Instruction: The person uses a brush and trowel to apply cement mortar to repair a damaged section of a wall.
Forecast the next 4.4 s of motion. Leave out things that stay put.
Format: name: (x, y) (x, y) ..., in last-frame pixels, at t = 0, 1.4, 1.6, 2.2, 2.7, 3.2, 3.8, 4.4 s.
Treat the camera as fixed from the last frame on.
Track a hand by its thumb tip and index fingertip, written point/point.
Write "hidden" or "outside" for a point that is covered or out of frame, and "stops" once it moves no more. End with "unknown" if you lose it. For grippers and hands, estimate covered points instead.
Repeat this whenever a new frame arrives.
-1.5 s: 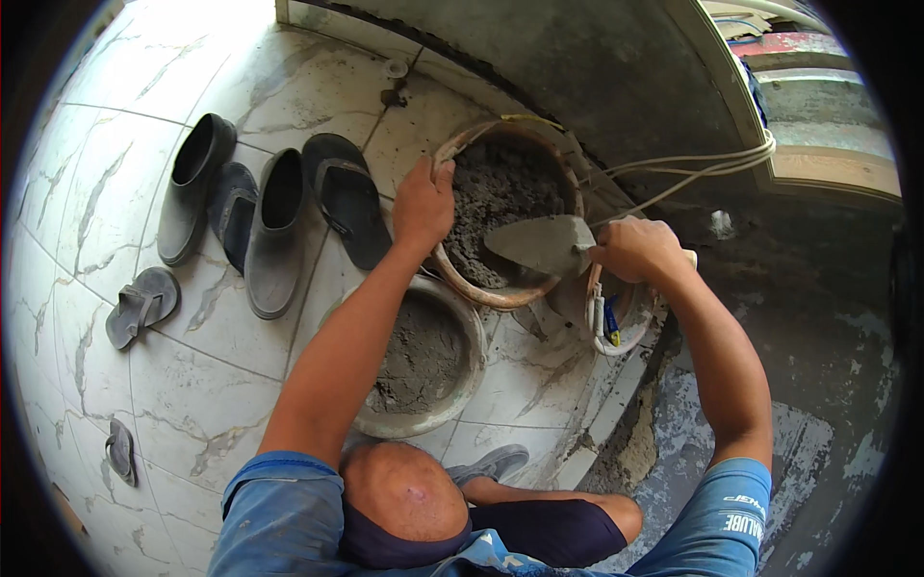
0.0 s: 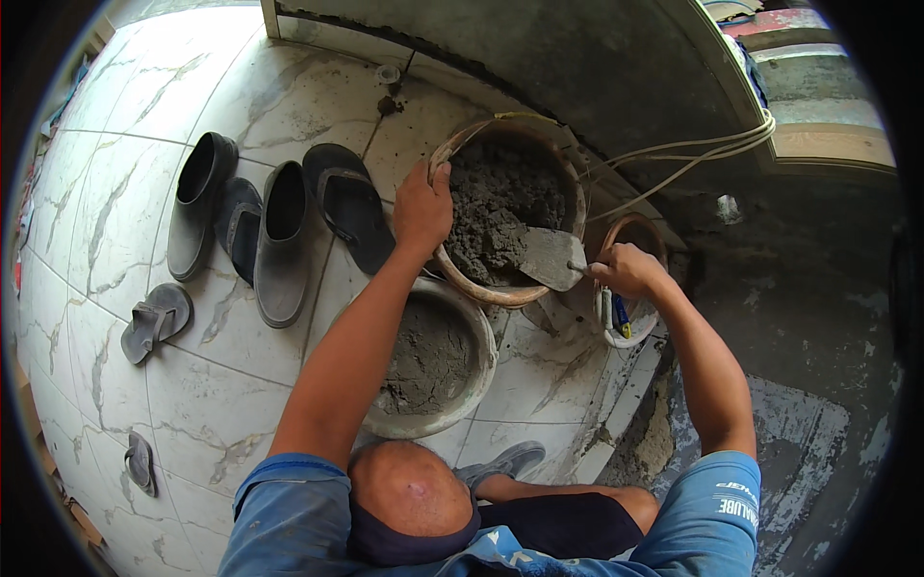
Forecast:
steel trowel with wooden handle: (563, 261) (540, 302) (592, 397) (575, 456) (602, 468) (610, 401) (606, 395) (629, 396)
left hand: (444, 164)/(428, 171) (406, 150)/(389, 149) (408, 144)/(390, 141) (329, 129)/(308, 131) (531, 488)/(503, 397) (622, 480)/(624, 431) (616, 453)/(616, 403) (617, 457)/(618, 408)
right hand: (593, 271)/(600, 273) (554, 352)/(554, 354) (590, 436)/(591, 432) (582, 484)/(577, 482) (594, 487)/(588, 489) (599, 416)/(593, 416) (592, 412)/(585, 413) (614, 412)/(610, 413)

